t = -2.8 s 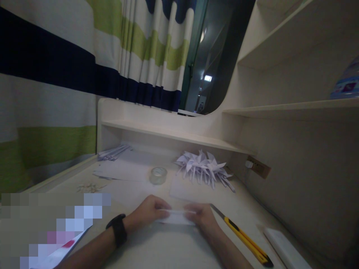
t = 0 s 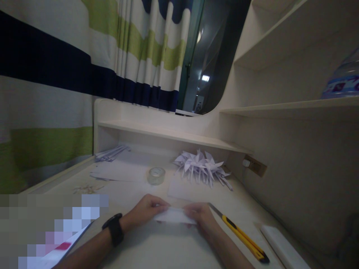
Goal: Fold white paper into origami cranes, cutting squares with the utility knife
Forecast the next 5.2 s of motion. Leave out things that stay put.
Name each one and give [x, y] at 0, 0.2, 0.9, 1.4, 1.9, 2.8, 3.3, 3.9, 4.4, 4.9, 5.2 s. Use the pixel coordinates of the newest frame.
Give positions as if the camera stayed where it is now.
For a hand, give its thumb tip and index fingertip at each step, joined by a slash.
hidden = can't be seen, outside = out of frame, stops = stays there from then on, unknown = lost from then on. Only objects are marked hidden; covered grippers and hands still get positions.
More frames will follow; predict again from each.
left hand: [169, 207]/[170, 211] [170, 206]/[169, 210] [170, 210]/[171, 213] [170, 210]/[171, 212] [172, 210]/[173, 215] [171, 216]/[171, 219] [171, 216]/[171, 218] [172, 216]/[171, 217] [172, 215]/[170, 216] [172, 216]/[171, 225] [173, 217]/[172, 222]
right hand: [185, 212]/[182, 214] [184, 211]/[181, 211] [183, 214]/[181, 213] [184, 210]/[178, 212] [183, 212]/[177, 213] [180, 219]/[178, 218] [180, 217]/[177, 216] [179, 218]/[177, 214] [177, 217]/[176, 217] [176, 219]/[176, 218] [175, 219]/[173, 219]

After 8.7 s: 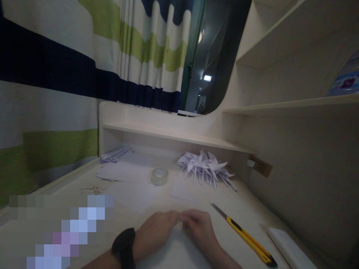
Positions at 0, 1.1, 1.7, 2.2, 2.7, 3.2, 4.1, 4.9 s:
white paper strip rolled into a stick: [181, 217] [149, 171] [148, 171] [146, 169] [146, 169] [142, 168] [151, 175] [167, 195]
yellow utility knife: [246, 237] hidden [174, 209] [161, 192] [159, 185] [163, 182] [224, 209] [237, 226]
left hand: [175, 223]/[178, 225] [149, 176]/[148, 174] [146, 173]/[145, 175] [144, 174]/[144, 172] [145, 174]/[145, 171] [144, 172]/[143, 175] [163, 181]/[161, 179] [177, 204]/[177, 202]

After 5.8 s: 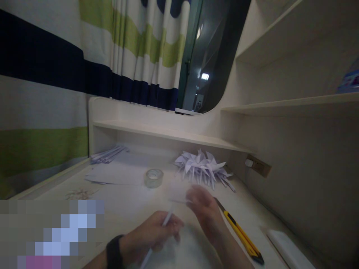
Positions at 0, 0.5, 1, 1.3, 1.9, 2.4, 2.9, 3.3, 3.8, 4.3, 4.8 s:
white paper strip rolled into a stick: [158, 236] [172, 222] [176, 219] [178, 215] [177, 214] [175, 215] [170, 214] [173, 217] stops
left hand: [181, 225]/[182, 226] [182, 218]/[182, 225] [178, 214]/[179, 231] [177, 214]/[179, 221] [175, 213]/[177, 220] [176, 214]/[174, 222] [169, 210]/[171, 217] [172, 212]/[173, 221] stops
right hand: [194, 200]/[193, 189] [186, 203]/[195, 180] [183, 204]/[189, 184] [185, 203]/[191, 184] [182, 206]/[186, 188] [179, 210]/[183, 190] [183, 205]/[182, 202] [178, 210]/[178, 212] [178, 209]/[178, 212] [178, 210]/[178, 213] [174, 212]/[176, 214]

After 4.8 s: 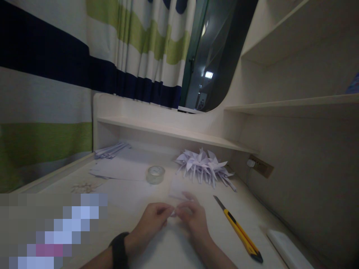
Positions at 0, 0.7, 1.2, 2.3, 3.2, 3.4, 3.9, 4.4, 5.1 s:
left hand: [175, 207]/[175, 218] [174, 206]/[176, 215] [174, 208]/[176, 214] [175, 208]/[174, 214] [174, 213]/[173, 214] [173, 217]/[173, 215] [174, 213]/[175, 214] [168, 208]/[170, 210] [167, 212]/[171, 211]
right hand: [176, 208]/[177, 209] [176, 208]/[178, 206] [175, 211]/[178, 201] [179, 205]/[192, 189] [179, 209]/[190, 190] [178, 207]/[190, 191] [180, 205]/[190, 190] [179, 204]/[179, 205] [182, 210]/[177, 207]

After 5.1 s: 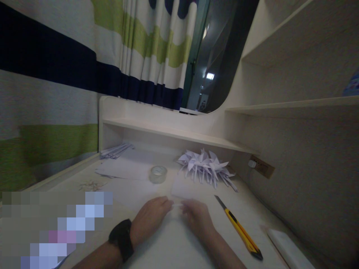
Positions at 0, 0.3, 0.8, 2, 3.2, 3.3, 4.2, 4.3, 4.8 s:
white paper strip rolled into a stick: [176, 205] [176, 205] [146, 207] [146, 209] [146, 204] [146, 202] [157, 202] [156, 204] [151, 213]
yellow utility knife: [240, 229] [240, 229] [240, 229] [240, 229] [240, 229] [240, 229] [239, 228] [240, 229] [236, 216]
left hand: [169, 210]/[173, 209] [167, 210]/[170, 209] [170, 216]/[170, 220] [171, 223]/[169, 227] [169, 219]/[171, 223] [169, 219]/[171, 224] [170, 192]/[172, 194] [169, 191]/[171, 194] [166, 188]/[166, 190]
right hand: [184, 208]/[179, 205] [185, 212]/[182, 213] [181, 222]/[178, 223] [180, 230]/[180, 230] [179, 225]/[180, 227] [180, 226]/[180, 228] [233, 212]/[239, 207] [232, 215]/[237, 211] [231, 208]/[230, 207]

